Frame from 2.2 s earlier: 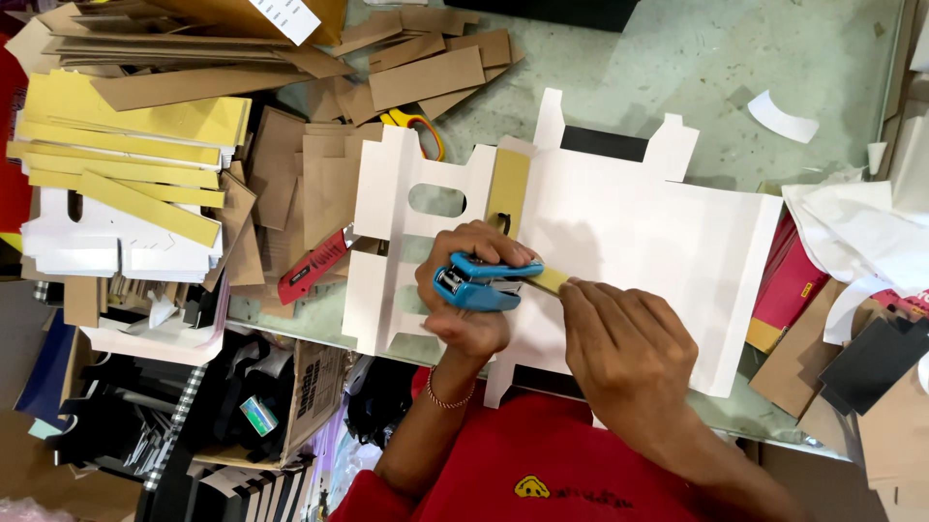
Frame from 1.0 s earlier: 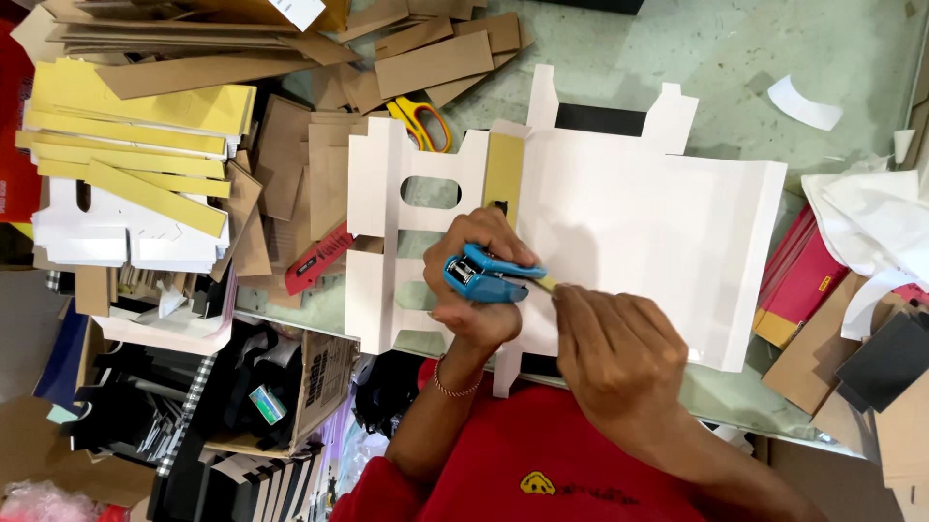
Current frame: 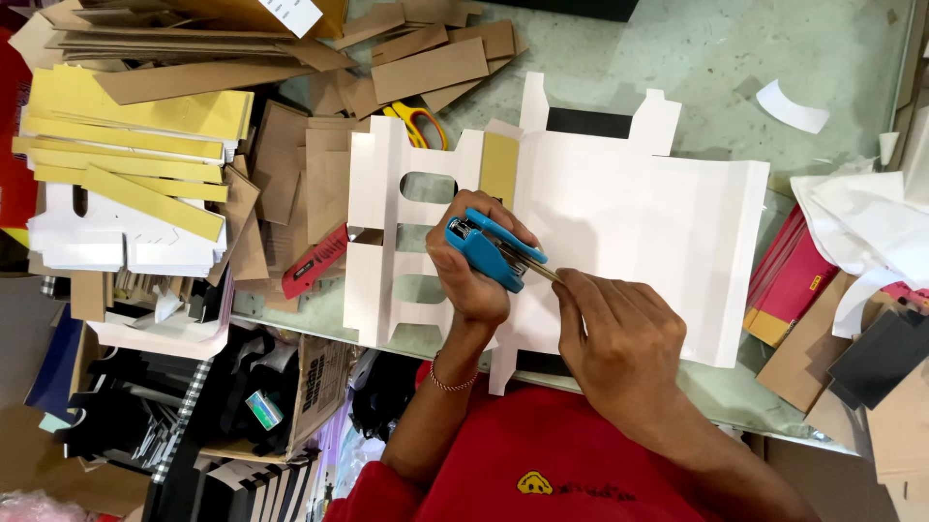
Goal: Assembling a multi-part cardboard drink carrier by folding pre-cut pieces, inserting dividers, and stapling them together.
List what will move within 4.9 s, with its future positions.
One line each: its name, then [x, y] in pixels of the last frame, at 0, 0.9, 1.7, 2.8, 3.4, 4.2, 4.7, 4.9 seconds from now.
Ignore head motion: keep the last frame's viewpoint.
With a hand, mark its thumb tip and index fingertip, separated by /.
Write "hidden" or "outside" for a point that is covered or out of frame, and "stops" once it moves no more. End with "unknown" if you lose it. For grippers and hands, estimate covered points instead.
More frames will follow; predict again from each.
blue stapler: [491, 248] [497, 241] [502, 237] [435, 216] [438, 250] [463, 313] [465, 310] [454, 303]
yellow cardboard strip: [546, 271] [551, 267] [552, 263] [558, 257] [567, 279] [536, 309] stops
left hand: [426, 262]/[506, 234] [434, 245]/[515, 230] [439, 231]/[518, 223] [351, 202]/[415, 173] [402, 217]/[442, 215] [449, 359]/[485, 285] [453, 348]/[486, 285] [415, 351]/[451, 282]
right hand: [562, 282]/[559, 277] [567, 277]/[567, 270] [568, 273]/[568, 268] [574, 269]/[576, 263] [576, 281]/[574, 274] [560, 329]/[546, 322] [550, 334]/[541, 320] [550, 337]/[543, 320]

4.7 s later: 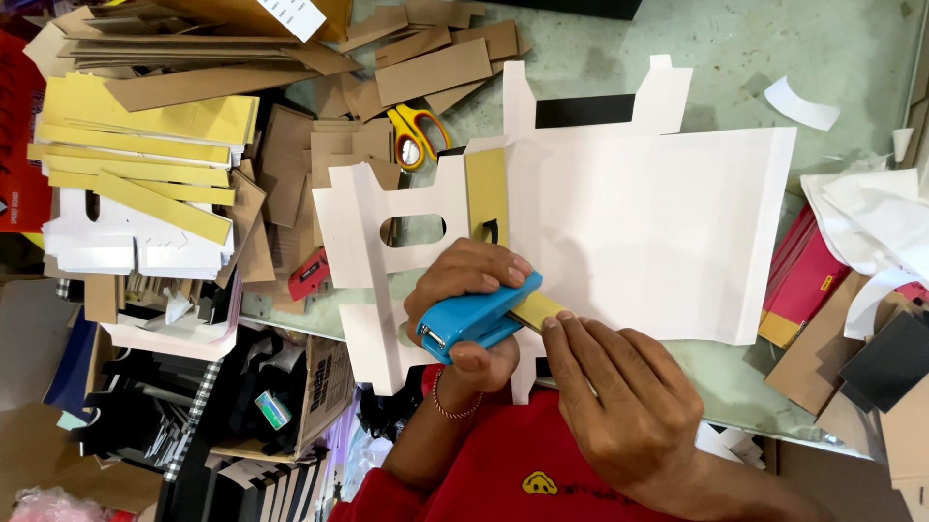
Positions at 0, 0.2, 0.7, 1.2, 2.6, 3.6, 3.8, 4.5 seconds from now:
blue stapler: [473, 315] [462, 307] [405, 338] [413, 364] [478, 294] [487, 297] [487, 283] [492, 297]
yellow cardboard strip: [543, 312] [542, 311] [584, 303] [597, 304] [531, 297] [534, 300] [530, 296] [557, 299]
left hand: [461, 353]/[493, 288] [424, 356]/[459, 286] [348, 424]/[390, 327] [377, 464]/[410, 346] [482, 327]/[510, 272] [495, 335]/[516, 272] [494, 310]/[516, 265] [484, 344]/[511, 273]
right hand: [559, 337]/[549, 323] [558, 340]/[552, 323] [585, 331]/[576, 338] [620, 329]/[613, 351] [547, 310]/[538, 311] [556, 317]/[542, 316] [552, 309]/[540, 309] [562, 329]/[547, 318]

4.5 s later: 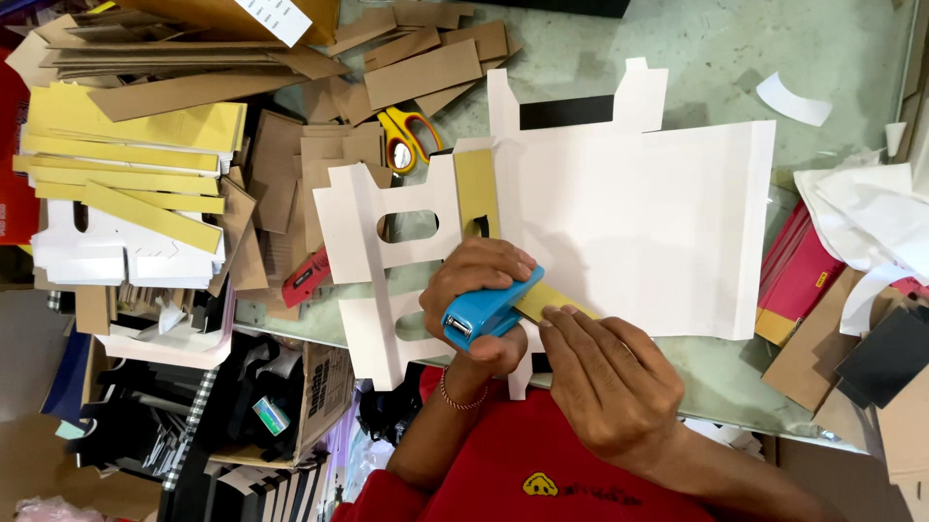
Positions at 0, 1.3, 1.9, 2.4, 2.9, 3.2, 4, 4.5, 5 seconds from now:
blue stapler: [486, 307] [486, 312] [496, 316] [506, 289] [463, 288] [507, 273] [522, 288] [577, 294] [571, 279]
white die-cut carrier blank: [552, 236] [553, 234] [557, 234] [563, 250] [596, 240] [586, 235] [581, 227] stops
yellow cardboard strip: [553, 306] [557, 307] [557, 309] [541, 299] [602, 233] [593, 233] [535, 247] stops
left hand: [479, 356]/[506, 281] [476, 370]/[503, 288] [496, 361]/[514, 288] [531, 305]/[534, 267] [372, 279]/[450, 255] [434, 223]/[480, 225] [505, 248]/[530, 276] [554, 313]/[608, 327] [545, 276]/[574, 313]
right hand: [558, 336]/[544, 325] [555, 355]/[542, 330] [563, 345]/[545, 331] [554, 310]/[547, 316] [618, 248]/[609, 258] [597, 270]/[609, 257] [587, 262]/[591, 236] [657, 153]/[621, 205] [618, 234]/[615, 188]

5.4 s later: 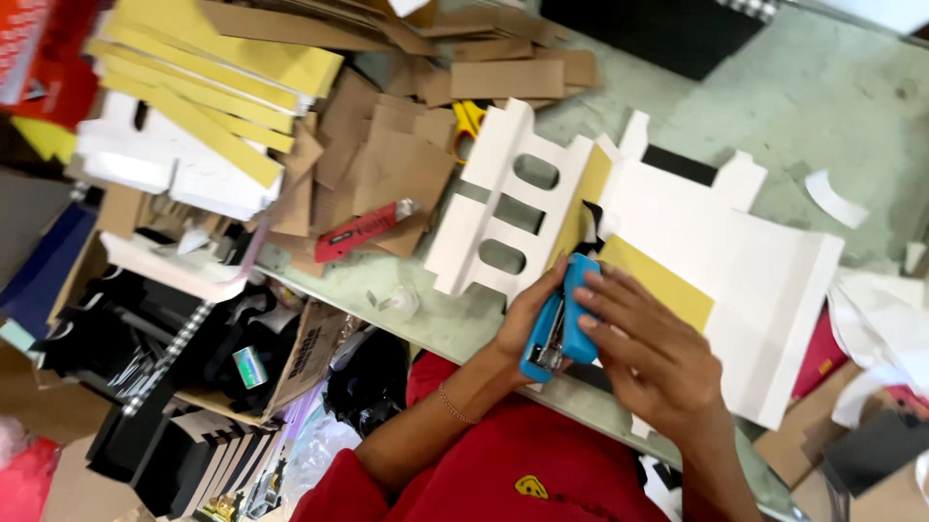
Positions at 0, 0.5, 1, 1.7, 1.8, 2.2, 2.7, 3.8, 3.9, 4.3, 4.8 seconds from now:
blue stapler: [562, 316] [515, 339] [380, 153] [389, 172] stops
white die-cut carrier blank: [634, 261] [634, 261] [634, 261] [618, 264] [620, 263] [660, 249] [632, 258] [608, 257] [610, 260] [615, 274] [624, 271]
yellow cardboard strip: [658, 286] [658, 286] [659, 280] [647, 269] [647, 268] [651, 266] [562, 281] stops
left hand: [565, 257]/[598, 276] [550, 359]/[536, 265] [393, 174]/[393, 124] [502, 381]/[496, 353] [527, 347]/[502, 318] [565, 270]/[530, 211] [557, 225]/[534, 159] [526, 227]/[522, 180] [526, 228]/[525, 177] [496, 216]/[493, 179] [535, 220]/[536, 184]
right hand: [587, 348]/[579, 321] [663, 355]/[682, 302] [653, 323]/[682, 270] [687, 296]/[685, 283] [688, 296]/[687, 282] [658, 312]/[662, 288] [587, 347]/[595, 290] [698, 252]/[717, 212] [712, 256]/[727, 218] [752, 277]/[785, 243] [753, 277]/[783, 234]

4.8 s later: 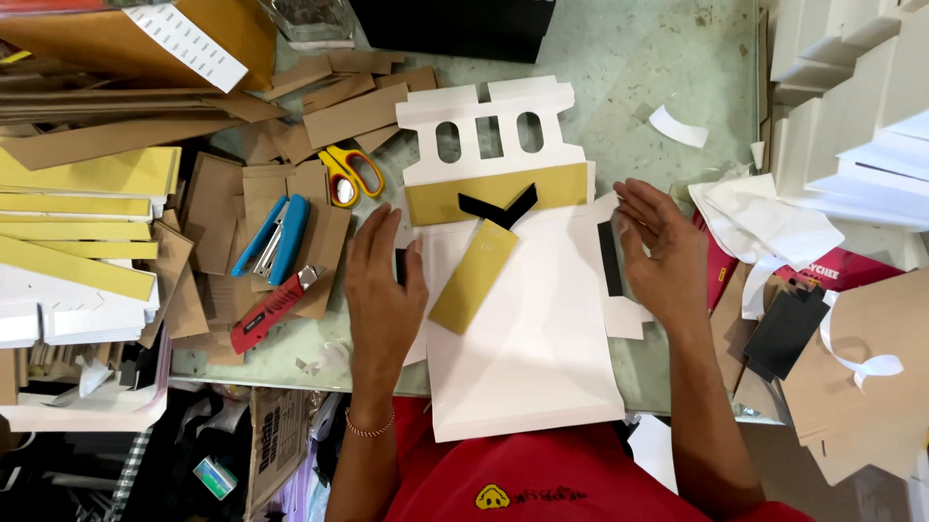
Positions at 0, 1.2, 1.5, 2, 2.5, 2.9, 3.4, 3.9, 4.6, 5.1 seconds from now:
white die-cut carrier blank: [508, 261] [508, 262] [500, 268] [518, 254] [511, 275] [502, 301] [504, 292] [503, 289] [515, 271] [514, 275]
yellow cardboard strip: [473, 277] [473, 277] [473, 277] [473, 277] [473, 277] [473, 277] [473, 277] [473, 277] [458, 243] [452, 241]
brown cardboard sheet: [859, 370] [859, 370] [859, 370] [859, 370] [859, 370] [859, 370] [859, 370] [859, 370] outside outside
small crumpled white paper scrap: [328, 357] [328, 357] [328, 357] [283, 348] [262, 351] stops
left hand: [411, 243]/[399, 211] [410, 362]/[409, 340] [387, 378]/[389, 352] [294, 360]/[282, 356] [359, 397]/[336, 380] [386, 408]/[374, 389] [383, 372]/[376, 360] [433, 343]/[413, 321] [441, 257]/[405, 236] [428, 278]/[402, 255]
right hand: [622, 226]/[630, 181] [638, 324]/[632, 317] [636, 331]/[626, 320] [629, 332]/[621, 323] [617, 360]/[607, 356] [611, 391]/[604, 386] [605, 370]/[602, 360] [650, 359]/[661, 346] [836, 445]/[866, 405] outside

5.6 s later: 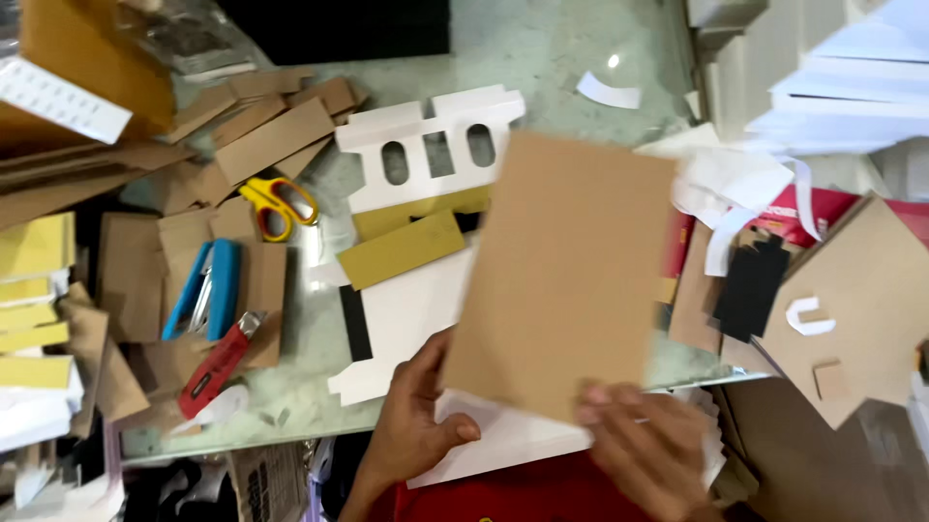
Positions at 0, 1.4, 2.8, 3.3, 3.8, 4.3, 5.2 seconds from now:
yellow cardboard strip: [402, 249] [399, 251] [421, 157] stops
brown cardboard sheet: [563, 276] [487, 307] [478, 313] [464, 300] [454, 294] [458, 287] [461, 277]
left hand: [473, 430]/[481, 326] [359, 278]/[354, 262] [399, 320]/[377, 308] [400, 326]/[376, 296] [393, 318]/[380, 302] [402, 312]/[381, 290] [422, 345]/[398, 306]
right hand: [584, 426]/[594, 399] [529, 350]/[492, 333] [521, 359]/[489, 342] [503, 355]/[490, 314] [515, 345]/[499, 307] [517, 338]/[511, 297] [581, 320]/[544, 291]

